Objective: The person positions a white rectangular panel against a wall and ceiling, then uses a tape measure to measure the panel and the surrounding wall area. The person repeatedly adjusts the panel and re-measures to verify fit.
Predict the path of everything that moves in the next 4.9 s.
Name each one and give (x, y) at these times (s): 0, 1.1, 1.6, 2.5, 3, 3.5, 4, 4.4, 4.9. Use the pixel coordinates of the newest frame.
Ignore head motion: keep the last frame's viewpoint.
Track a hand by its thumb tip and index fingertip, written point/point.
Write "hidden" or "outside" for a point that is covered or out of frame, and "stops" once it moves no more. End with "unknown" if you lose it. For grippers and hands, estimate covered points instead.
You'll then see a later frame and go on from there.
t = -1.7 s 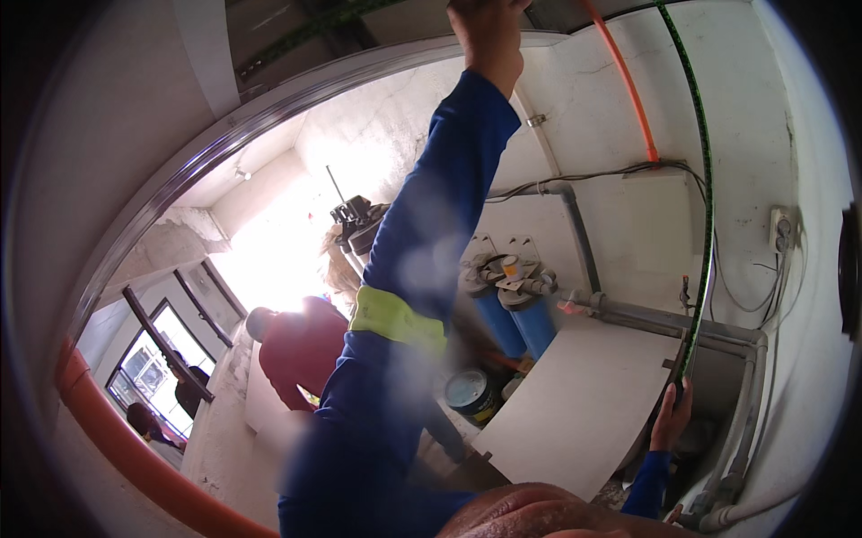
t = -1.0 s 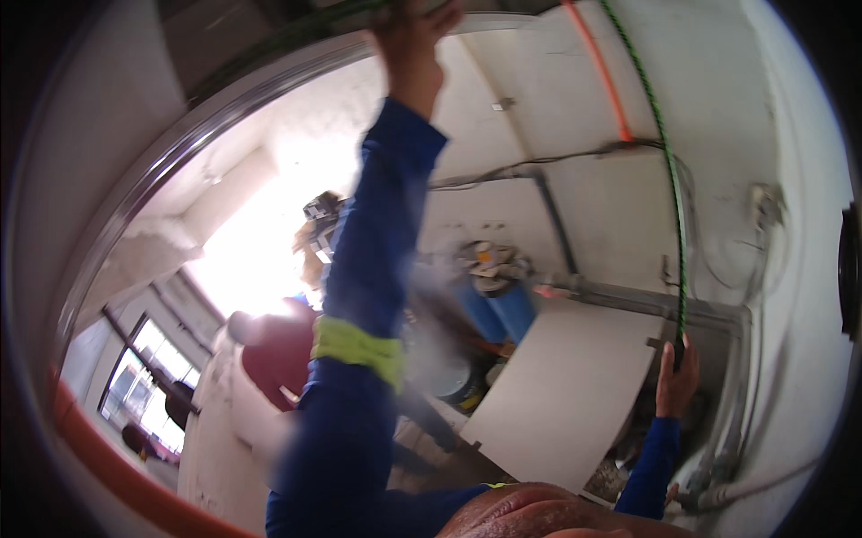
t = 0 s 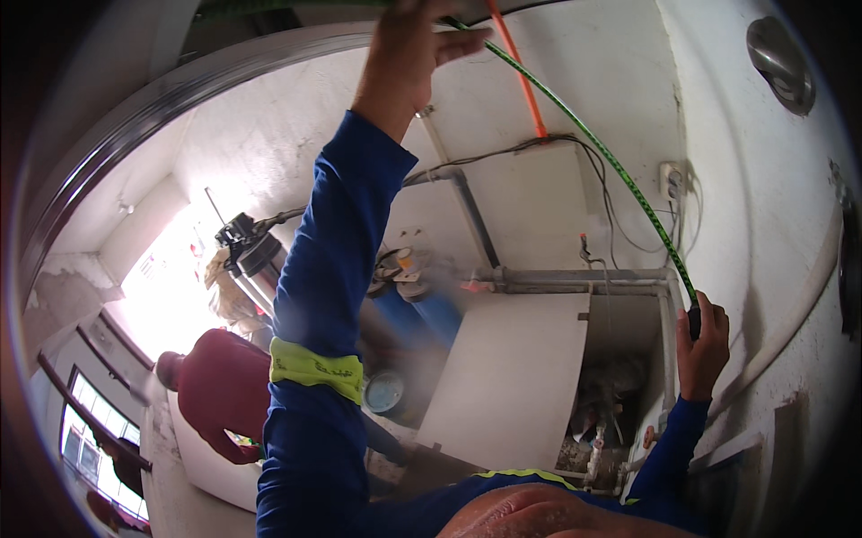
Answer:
black tape measure with green blade: (695, 321) (681, 326) (662, 320) (621, 291) (622, 289) (620, 293) (622, 287) (645, 265) (701, 255)
left hand: outside outside outside outside outside outside outside (337, 2)/outside (334, 4)/(337, 2)
right hand: (687, 314)/(702, 293) (669, 315)/(677, 301) (650, 317)/(657, 303) (612, 313)/(616, 301) (613, 312)/(617, 299) (609, 316)/(613, 303) (611, 313)/(618, 300) (640, 288)/(652, 273) (701, 259)/(724, 234)

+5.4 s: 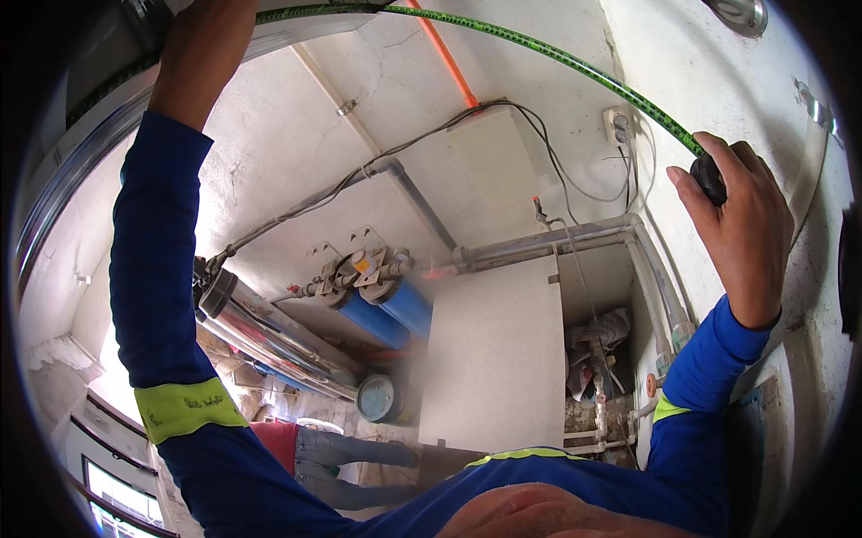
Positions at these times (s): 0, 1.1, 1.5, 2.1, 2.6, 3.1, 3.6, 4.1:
black tape measure with green blade: (708, 179) (745, 146) (739, 139) (740, 139) (750, 169) (763, 139) (761, 145) (669, 258)
left hand: (231, 11)/(231, 15) (226, 15)/outside (224, 16)/outside (228, 13)/outside (233, 8)/(233, 7) (230, 9)/(231, 9) (230, 10)/(230, 8) outside
right hand: (686, 170)/(709, 144) (722, 144)/(736, 100) (714, 137)/(729, 97) (717, 140)/(730, 98) (719, 164)/(740, 127) (739, 141)/(750, 94) (739, 142)/(747, 94) (649, 257)/(658, 235)

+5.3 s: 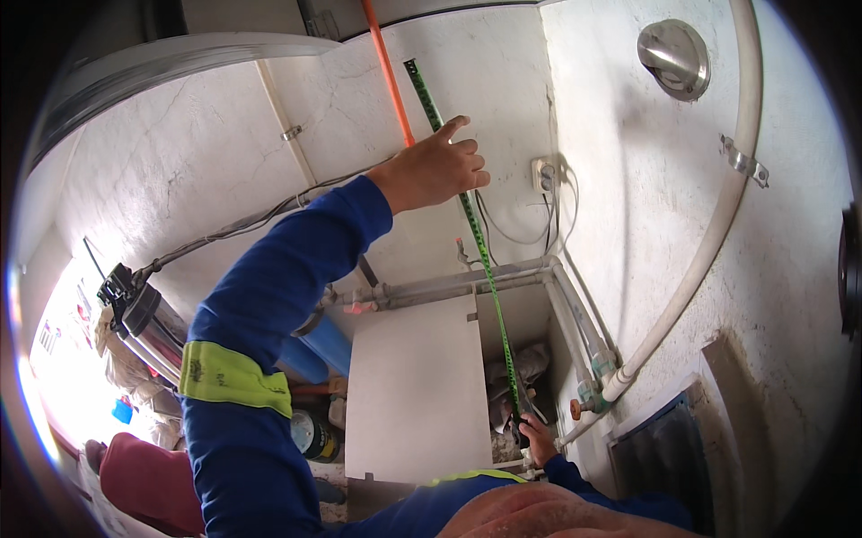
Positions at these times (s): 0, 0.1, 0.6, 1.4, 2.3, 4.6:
black tape measure with green blade: (520, 432) (523, 421) (567, 446) (575, 338) (579, 312) hidden
left hand: (463, 175)/(466, 179) (462, 182)/(463, 188) (441, 55)/(446, 52) (454, 2)/(453, 0) (408, 6)/(406, 0) (417, 24)/(409, 6)
right hand: (520, 427)/(516, 416) (523, 415)/(519, 405) (552, 464)/(562, 453) (562, 360)/(566, 352) (567, 326)/(578, 317) unknown

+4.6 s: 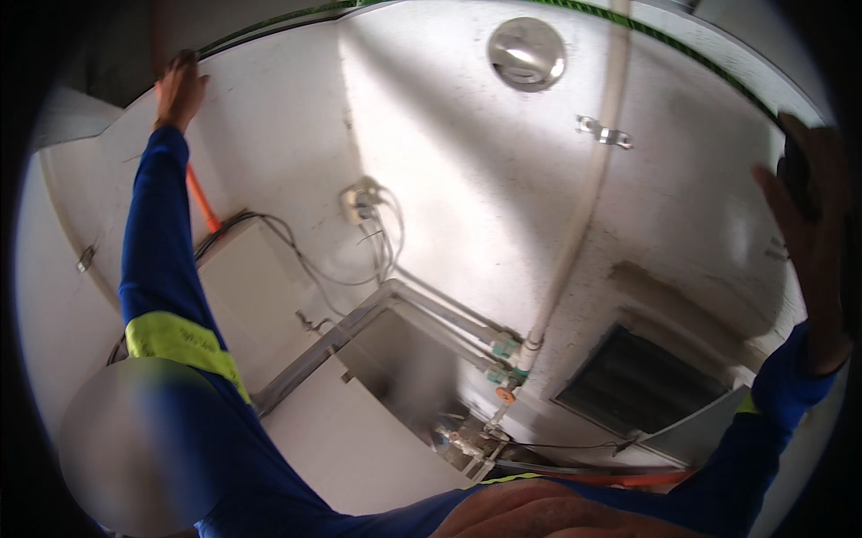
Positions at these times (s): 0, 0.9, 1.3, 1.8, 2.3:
black tape measure with green blade: (797, 172) (577, 443) (558, 426) (566, 425) (555, 430)
left hand: (201, 73)/(196, 51) outside unknown

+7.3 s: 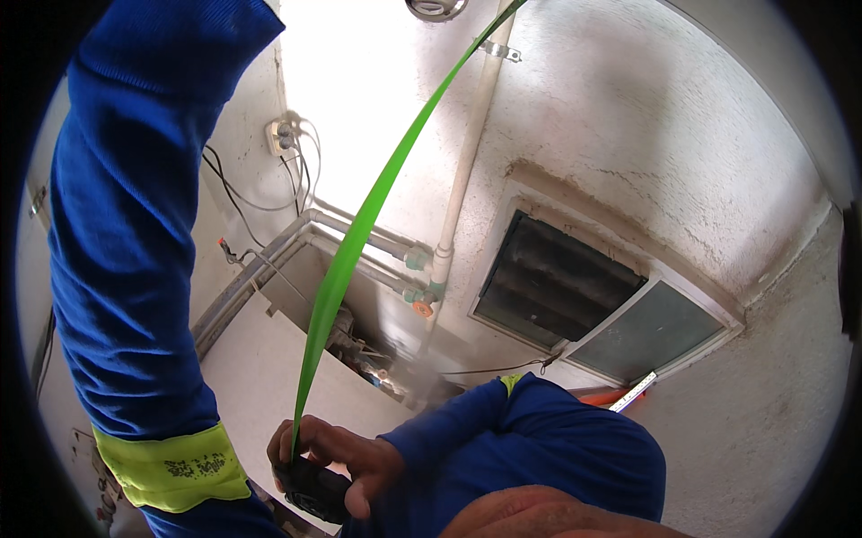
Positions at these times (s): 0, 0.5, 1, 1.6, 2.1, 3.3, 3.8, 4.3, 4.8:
black tape measure with green blade: (315, 490) (392, 382) (484, 411) (533, 426) (535, 428) (427, 193) (419, 129) outside outside
right hand: (382, 511)/(278, 450) (384, 388)/(374, 368) (469, 402)/(463, 397) (511, 424)/(506, 422) (526, 431)/(525, 429) (428, 155)/(430, 134) (441, 99)/(436, 91) outside outside

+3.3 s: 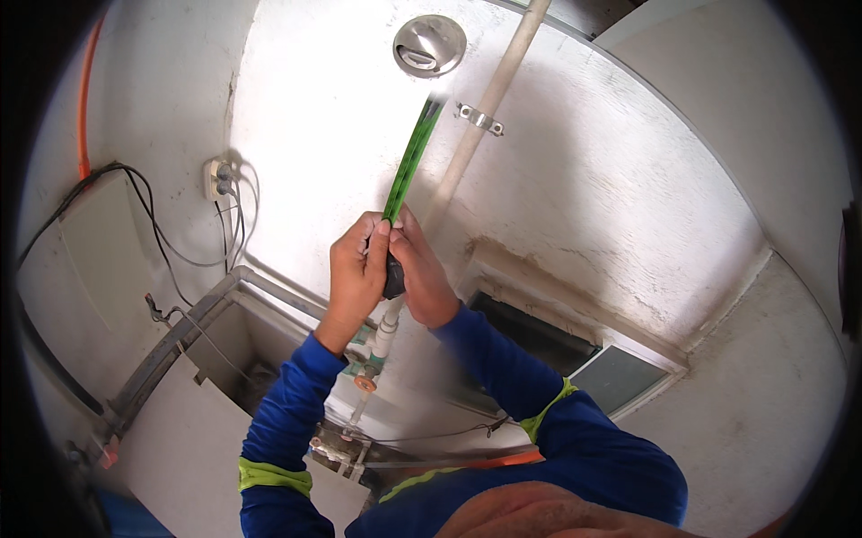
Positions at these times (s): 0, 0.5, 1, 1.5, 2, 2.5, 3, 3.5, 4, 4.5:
black tape measure with green blade: (391, 273) (392, 202) (416, 30) (417, 18) (434, 11) (443, 9) (442, 12) (583, 27) (589, 31) hidden
left hand: (385, 224)/(394, 230) (402, 156)/(399, 159) (471, 8)/(463, 0) outside outside outside outside stops
right hand: (396, 231)/(393, 204) (421, 170)/(415, 159) (522, 28)/(515, 23) (566, 21)/(556, 24) (544, 57)/(539, 48) (526, 60)/(525, 46) (510, 67)/(531, 41) (513, 67)/(535, 39) (515, 66)/(531, 41) (513, 67)/(531, 33)

